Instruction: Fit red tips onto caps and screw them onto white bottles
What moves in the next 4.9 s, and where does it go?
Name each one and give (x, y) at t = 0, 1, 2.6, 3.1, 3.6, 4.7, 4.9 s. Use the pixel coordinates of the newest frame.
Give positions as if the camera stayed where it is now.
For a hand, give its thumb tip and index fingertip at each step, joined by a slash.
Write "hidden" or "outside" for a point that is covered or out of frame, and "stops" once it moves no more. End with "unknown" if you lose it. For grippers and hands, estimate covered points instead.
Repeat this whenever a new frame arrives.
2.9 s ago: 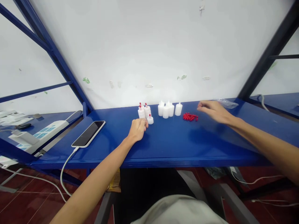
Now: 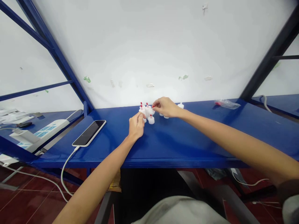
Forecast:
white plastic bottle: hidden (146, 128) (145, 124) (151, 118) (151, 114) stops
white nozzle cap: (151, 120) hidden hidden (150, 112) (150, 109) stops
left hand: (141, 115)/(145, 120) (148, 124)/(150, 120) (147, 122)/(144, 117) (144, 117)/(143, 121) (153, 124)/(146, 128) (168, 122)/(166, 121) (171, 123)/(170, 116)
right hand: (155, 109)/(153, 111) (147, 128)/(144, 123) (147, 128)/(139, 120) (150, 105)/(149, 105) (155, 101)/(152, 102) (198, 113)/(187, 110) (197, 117)/(186, 112)

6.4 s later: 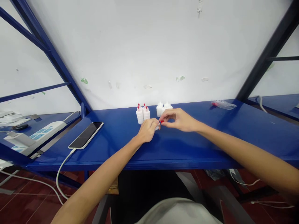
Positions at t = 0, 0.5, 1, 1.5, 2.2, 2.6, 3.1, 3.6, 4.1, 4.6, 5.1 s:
white nozzle cap: (158, 124) hidden hidden hidden (141, 128) (141, 128) (140, 129) (139, 128) (142, 128) stops
small red tip: (161, 121) (162, 124) hidden hidden (144, 127) (147, 127) (145, 129) (138, 125) (139, 124) stops
left hand: (158, 121)/(159, 130) (162, 125)/(157, 133) (163, 125)/(160, 132) (161, 125)/(158, 130) (141, 128)/(139, 128) (145, 130)/(144, 124) (144, 134)/(142, 127) (140, 130)/(137, 126) (148, 125)/(141, 135) (161, 115)/(162, 129) (161, 120)/(161, 132)
right hand: (163, 125)/(160, 123) (163, 129)/(159, 127) (164, 130)/(160, 129) (163, 128)/(158, 125) (166, 126)/(164, 128) (165, 126)/(163, 128) (164, 125)/(163, 126) (166, 125)/(168, 121) (163, 127)/(163, 127) (164, 124)/(165, 119) (164, 123)/(163, 122)

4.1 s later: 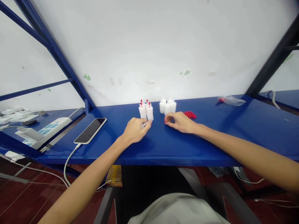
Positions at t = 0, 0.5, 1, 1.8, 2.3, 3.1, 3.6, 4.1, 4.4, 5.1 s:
white nozzle cap: hidden (164, 116) (163, 119) hidden hidden hidden (140, 116) (140, 116) (143, 116) (151, 124)
small red tip: hidden (167, 116) (167, 116) hidden hidden hidden (144, 113) (145, 113) (145, 113) (156, 124)
left hand: (150, 121)/(144, 131) (164, 111)/(165, 125) (164, 116)/(164, 128) (167, 120)/(169, 124) (161, 122)/(161, 122) unknown
right hand: (166, 123)/(166, 123) (167, 120)/(168, 115) (167, 119)/(166, 118) (169, 123)/(165, 124) (169, 122)/(164, 122) (168, 123)/(166, 124) (168, 124)/(166, 123) (170, 124)/(167, 122) (169, 123)/(167, 125) (168, 121)/(167, 122)

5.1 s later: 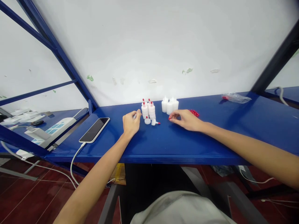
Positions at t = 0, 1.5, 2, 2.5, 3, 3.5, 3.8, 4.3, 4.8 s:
white nozzle cap: (154, 123) hidden (154, 126) (161, 127) (161, 128) (159, 122) (158, 118) (156, 113) (146, 117)
small red tip: (159, 123) hidden hidden (166, 125) hidden hidden hidden (161, 109) hidden
right hand: (171, 120)/(170, 121) (171, 123)/(171, 124) (168, 125)/(166, 125) (168, 127)/(167, 127) (167, 128)/(164, 128) (165, 129)/(163, 131) (164, 130)/(160, 131) (160, 113)/(159, 113) (150, 113)/(145, 113)

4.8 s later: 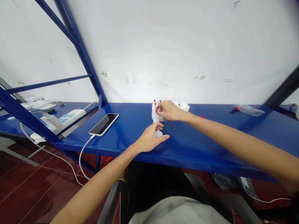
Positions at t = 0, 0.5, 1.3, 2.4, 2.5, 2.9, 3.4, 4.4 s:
small red tip: hidden hidden hidden hidden hidden hidden (209, 122) (160, 132)
white nozzle cap: (159, 134) (156, 127) (152, 133) (157, 131) (157, 131) (160, 135) (160, 135) (156, 135)
left hand: (168, 136)/(164, 128) (158, 130)/(162, 128) (159, 129)/(156, 140) (161, 124)/(162, 131) (165, 129)/(164, 136) (167, 133)/(164, 140) (167, 133)/(159, 140) (163, 133)/(158, 142)
right hand: (160, 113)/(156, 114) (162, 122)/(161, 121) (159, 132)/(155, 127) (202, 107)/(203, 108) (207, 116)/(204, 111) (205, 122)/(202, 119) (212, 123)/(208, 124) (165, 138)/(159, 136)

